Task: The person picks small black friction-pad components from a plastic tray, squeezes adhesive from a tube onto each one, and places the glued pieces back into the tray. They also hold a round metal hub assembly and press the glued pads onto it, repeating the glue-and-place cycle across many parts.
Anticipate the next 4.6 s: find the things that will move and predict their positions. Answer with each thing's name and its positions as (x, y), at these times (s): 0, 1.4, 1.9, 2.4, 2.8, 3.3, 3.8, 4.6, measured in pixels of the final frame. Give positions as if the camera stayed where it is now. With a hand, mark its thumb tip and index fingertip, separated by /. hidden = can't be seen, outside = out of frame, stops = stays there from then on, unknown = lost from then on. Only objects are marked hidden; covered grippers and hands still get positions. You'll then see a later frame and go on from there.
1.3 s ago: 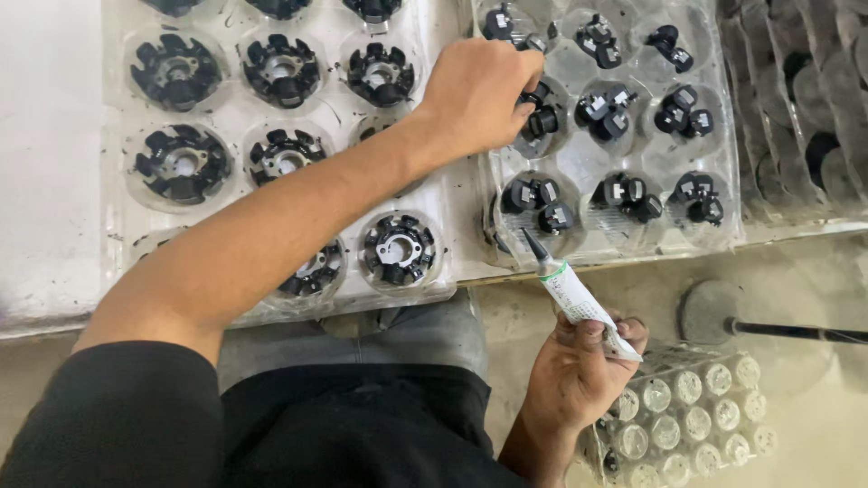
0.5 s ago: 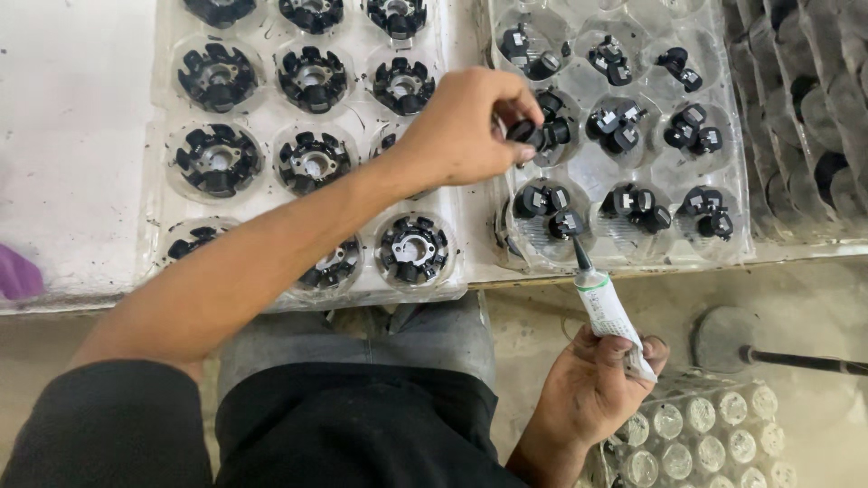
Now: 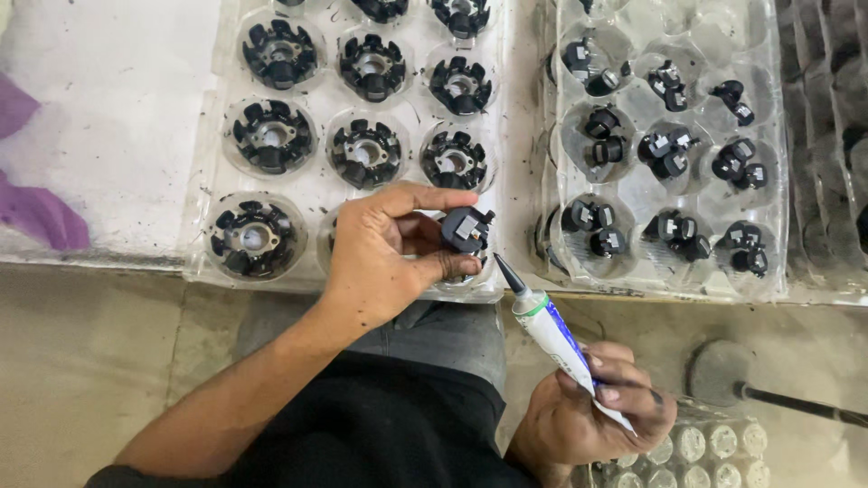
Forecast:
white and blue adhesive tube: (557, 342) (522, 332) (542, 333) (531, 332) (555, 338) (651, 384) (639, 374) (642, 373)
small black component: (464, 229) (444, 242) (460, 265) (457, 268) (460, 268) (555, 208) hidden hidden
left hand: (472, 267)/(471, 200) (443, 273)/(455, 213) (449, 280)/(468, 243) (443, 274)/(469, 253) (456, 285)/(466, 244) (543, 234)/(558, 186) (559, 146)/(551, 110) (615, 153)/(613, 154)
right hand: (570, 359)/(613, 392) (541, 345)/(564, 374) (557, 353)/(601, 377) (547, 349)/(577, 377) (583, 363)/(616, 385) (670, 415)/(697, 437) (660, 407)/(678, 431) (660, 401)/(679, 421)

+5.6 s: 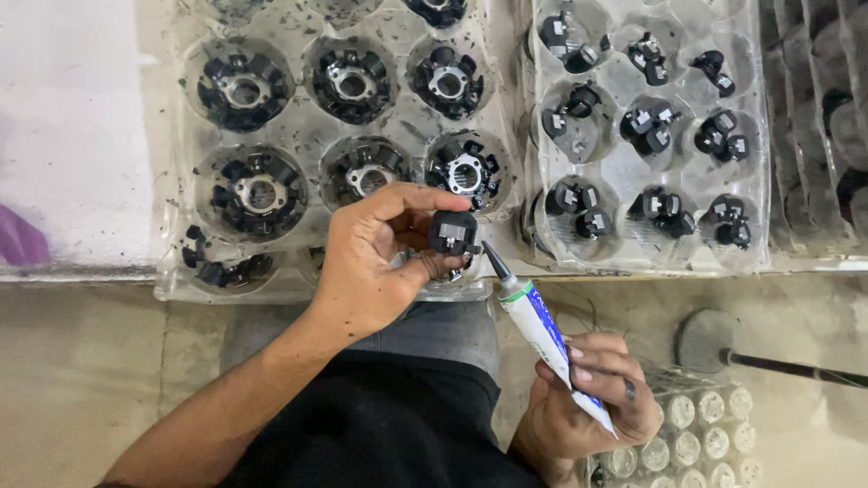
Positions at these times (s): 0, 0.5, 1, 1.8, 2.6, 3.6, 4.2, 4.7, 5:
white and blue adhesive tube: (537, 329) (508, 338) (501, 333) (506, 335) (530, 338) (551, 330) (647, 355) (672, 359) (672, 363)
small black component: (452, 232) (414, 233) (411, 238) (417, 252) (436, 267) (446, 260) (575, 196) (605, 140) (588, 148)
left hand: (456, 259)/(463, 206) (438, 271)/(425, 201) (415, 265)/(416, 208) (413, 279)/(427, 220) (434, 287)/(446, 244) (443, 276)/(452, 234) (560, 220)/(570, 174) (580, 153)/(597, 124) (564, 158)/(584, 130)
right hand: (541, 350)/(584, 377) (512, 358)/(549, 382) (507, 344)/(547, 372) (521, 345)/(550, 370) (549, 361)/(587, 381) (576, 354)/(607, 369) (666, 392)/(686, 421) (717, 397)/(731, 391) (719, 393)/(731, 381)

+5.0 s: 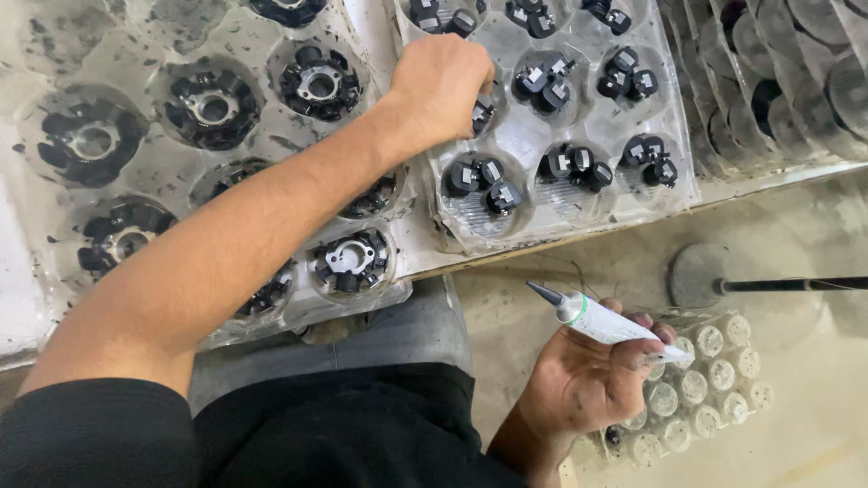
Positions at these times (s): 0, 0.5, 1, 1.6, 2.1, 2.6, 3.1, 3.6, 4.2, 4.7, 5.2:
white and blue adhesive tube: (605, 324) (592, 309) (543, 337) (485, 352) (482, 354) (485, 356) (542, 328) (471, 340) (474, 343) (549, 351) (556, 342)
small black component: hidden hidden (420, 191) (375, 266) (377, 275) (379, 276) (384, 286) (376, 288) (367, 288) (393, 262) (454, 107)
left hand: (467, 128)/(479, 93) (478, 73)/(474, 41) (428, 221)/(433, 158) (381, 295)/(376, 236) (390, 307)/(385, 246) (391, 310)/(388, 247) (381, 304)/(396, 257) (372, 302)/(398, 269) (358, 296)/(395, 269) (399, 280)/(409, 234) unknown
right hand: (655, 347)/(666, 331) (628, 334)/(639, 321) (568, 375)/(598, 389) (505, 388)/(563, 411) (514, 384)/(566, 420) (511, 393)/(560, 430) (572, 363)/(609, 371) (495, 359)/(538, 403) (507, 361)/(551, 402) (580, 380)/(620, 404) (590, 370)/(628, 389)

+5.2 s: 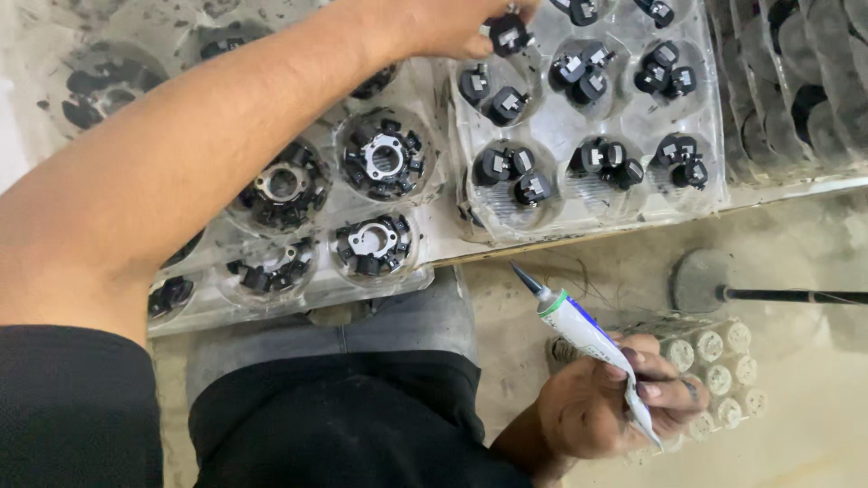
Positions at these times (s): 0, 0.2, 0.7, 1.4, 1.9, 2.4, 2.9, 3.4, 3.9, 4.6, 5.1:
white and blue adhesive tube: (585, 333) (585, 332) (587, 324) (618, 306) (562, 324) (511, 348) (508, 353) (508, 360) (530, 353) (502, 360) (504, 360)
small black component: (493, 85) (508, 48) (500, 59) stops
small black component: (492, 167) (492, 167) (492, 167) (492, 170) (425, 217) (403, 252) (405, 268) (406, 270) (414, 281) (420, 300) (419, 302)
right hand: (621, 364)/(657, 386) (620, 362)/(655, 386) (621, 353)/(650, 375) (651, 327)/(659, 316) (594, 357)/(624, 377) (536, 382)/(586, 405) (542, 378)/(589, 412) (547, 384)/(590, 427) (572, 397)/(614, 426) (534, 391)/(582, 432) (540, 391)/(581, 436)

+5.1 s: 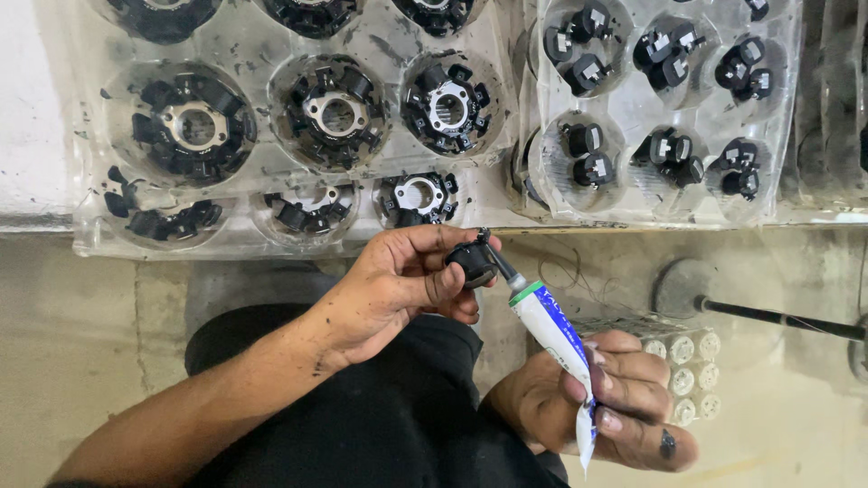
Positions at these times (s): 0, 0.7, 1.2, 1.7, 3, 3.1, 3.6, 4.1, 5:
white and blue adhesive tube: (555, 333) (615, 355) (637, 360) (632, 356) (648, 304) (649, 297) (636, 285) (570, 334) (545, 345)
small black component: (471, 263) (485, 252) (605, 158) (564, 175) stops
small black component: (583, 138) (583, 138) hidden hidden (584, 138) (585, 136) (562, 162) (462, 228) (451, 244)
left hand: (462, 272)/(489, 245) (481, 271)/(498, 218) (566, 157)/(609, 142) (531, 155)/(571, 175) (546, 135)/(577, 139) (549, 135)/(582, 136) (559, 199)/(553, 132) (467, 264)/(470, 200) (455, 285)/(463, 219)
right hand: (594, 368)/(623, 416) (662, 394)/(687, 432) (690, 400)/(705, 432) (675, 391)/(693, 425) (693, 346)/(695, 354) (692, 336)/(691, 331) (672, 312)/(674, 309) (594, 389)/(638, 411) (581, 383)/(619, 423)

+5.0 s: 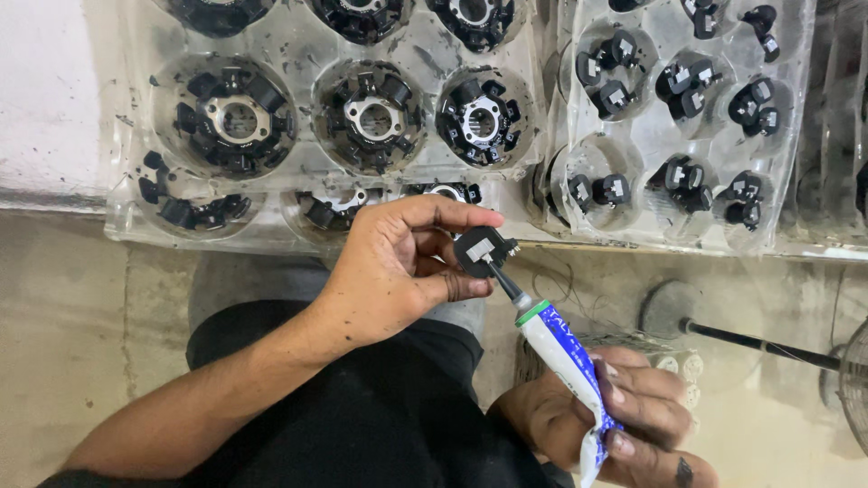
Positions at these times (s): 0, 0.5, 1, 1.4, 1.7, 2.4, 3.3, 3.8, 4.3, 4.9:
white and blue adhesive tube: (563, 352) (563, 360) (635, 275) (596, 316) (565, 337) (566, 341) (642, 382) (649, 382) (657, 389) (641, 377)
small black component: (480, 251) (478, 253) (481, 271) (482, 271) (481, 278) (478, 280) (620, 145) (596, 159) (584, 165) hidden
left hand: (481, 290)/(494, 227) (482, 293)/(493, 230) (475, 282)/(496, 254) (474, 280)/(498, 258) (472, 284)/(498, 265) (468, 289)/(496, 263) (592, 155)/(622, 126) (567, 145)/(587, 131) (615, 127)/(639, 128) (618, 189)/(627, 186)
right hand: (598, 391)/(631, 431) (607, 400)/(630, 434) (667, 294)/(680, 259) (642, 365)/(658, 376) (606, 385)/(637, 417) (611, 385)/(644, 423) (701, 421)/(703, 451) (707, 423)/(707, 445) (708, 428)/(706, 452) (692, 414)/(691, 437)

